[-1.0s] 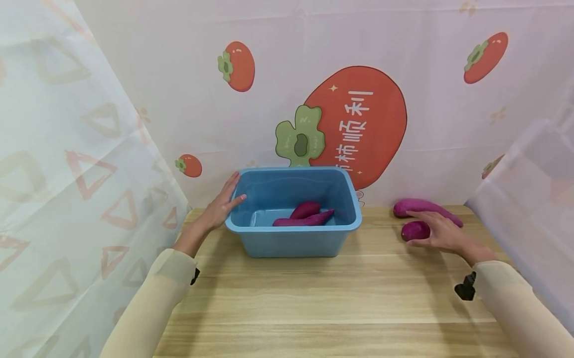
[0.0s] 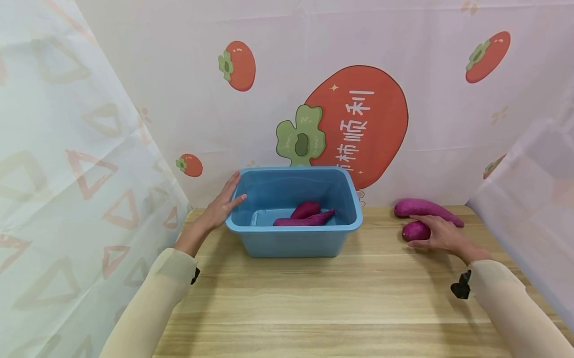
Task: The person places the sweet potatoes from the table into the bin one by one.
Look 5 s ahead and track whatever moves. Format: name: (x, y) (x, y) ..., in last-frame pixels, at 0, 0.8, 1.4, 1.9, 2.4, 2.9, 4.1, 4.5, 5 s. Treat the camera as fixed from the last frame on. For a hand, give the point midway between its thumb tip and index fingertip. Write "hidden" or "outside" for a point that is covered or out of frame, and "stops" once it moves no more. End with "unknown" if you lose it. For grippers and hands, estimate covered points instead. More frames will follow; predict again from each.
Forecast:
long purple sweet potato: (424, 232) (424, 232) (422, 230) (423, 230) (424, 229) (425, 226) (423, 214) (420, 210) (415, 206)
right hand: (413, 233) (412, 233) (412, 234) (412, 234) (413, 233) (413, 229) (411, 216) (409, 214) (402, 210)

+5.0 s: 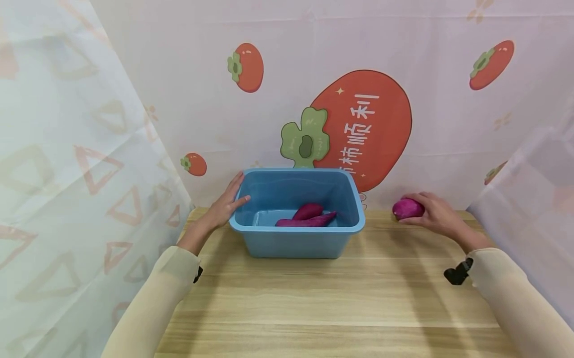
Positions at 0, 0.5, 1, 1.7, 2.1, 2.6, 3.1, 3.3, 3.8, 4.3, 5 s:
long purple sweet potato: (417, 209) (411, 204) (407, 198) (401, 192) (398, 188) (391, 185) (382, 182) (380, 182) (373, 182) (364, 181) (351, 184)
right hand: (404, 213) (398, 207) (394, 202) (388, 195) (385, 192) (376, 188) (367, 187) (365, 186) (358, 187) (349, 185) (335, 188)

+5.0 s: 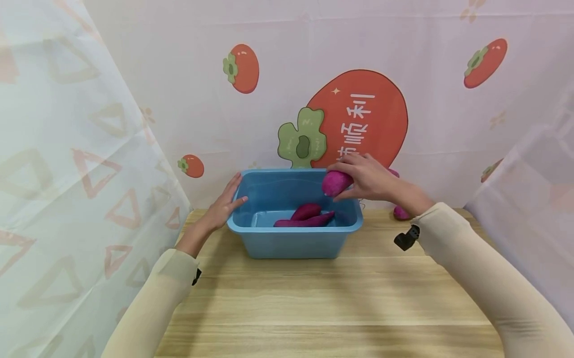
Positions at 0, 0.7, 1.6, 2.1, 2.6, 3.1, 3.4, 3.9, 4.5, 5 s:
long purple sweet potato: (345, 182) (332, 184) (314, 189) (310, 192) (306, 194) (303, 199) (279, 206) stops
right hand: (333, 187) (319, 190) (301, 197) (296, 200) (291, 203) (288, 203) (291, 197) (305, 188) (317, 183) (329, 180)

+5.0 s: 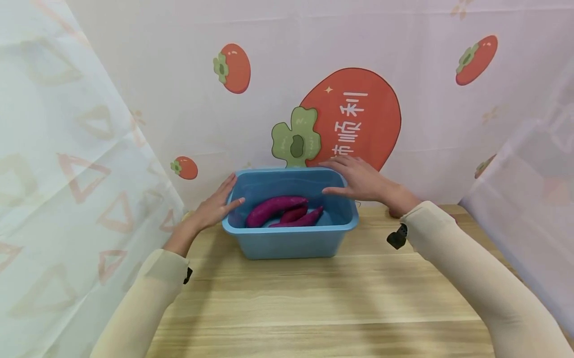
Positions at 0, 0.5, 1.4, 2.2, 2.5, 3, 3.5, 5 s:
long purple sweet potato: (393, 212) (393, 212) (393, 212) (393, 212) (393, 212) (393, 212) (393, 212) (405, 207)
right hand: (323, 179) (338, 177) (359, 178) (378, 181) (383, 186) (387, 191) (393, 197) (400, 211)

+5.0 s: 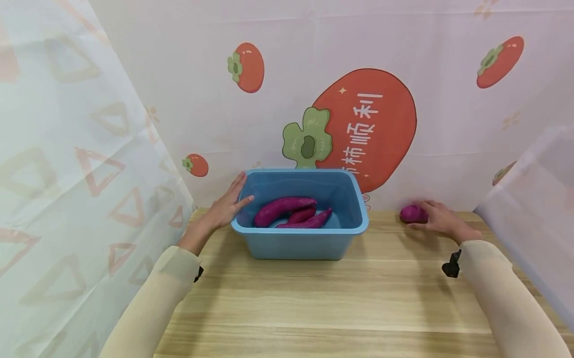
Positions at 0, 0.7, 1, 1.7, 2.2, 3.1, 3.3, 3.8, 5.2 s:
long purple sweet potato: (421, 214) (422, 216) (422, 218) (422, 222) (422, 227) (421, 228) (422, 228) (424, 222) (419, 199)
right hand: (412, 216) (415, 219) (415, 222) (413, 226) (412, 231) (411, 231) (411, 232) (413, 226) (408, 205)

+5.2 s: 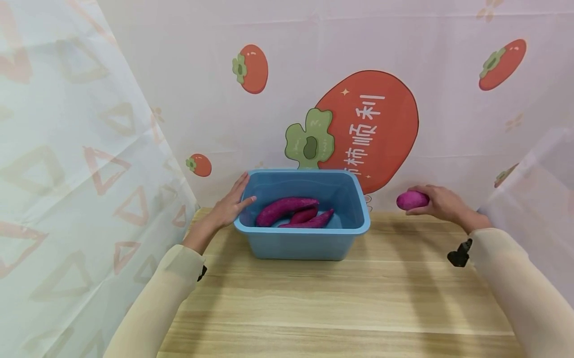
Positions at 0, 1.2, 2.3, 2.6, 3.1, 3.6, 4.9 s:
long purple sweet potato: (421, 200) (413, 187) (401, 180) (397, 179) (387, 178) (379, 177) (349, 179)
right hand: (410, 205) (400, 193) (388, 185) (384, 184) (376, 183) (367, 181) (339, 184)

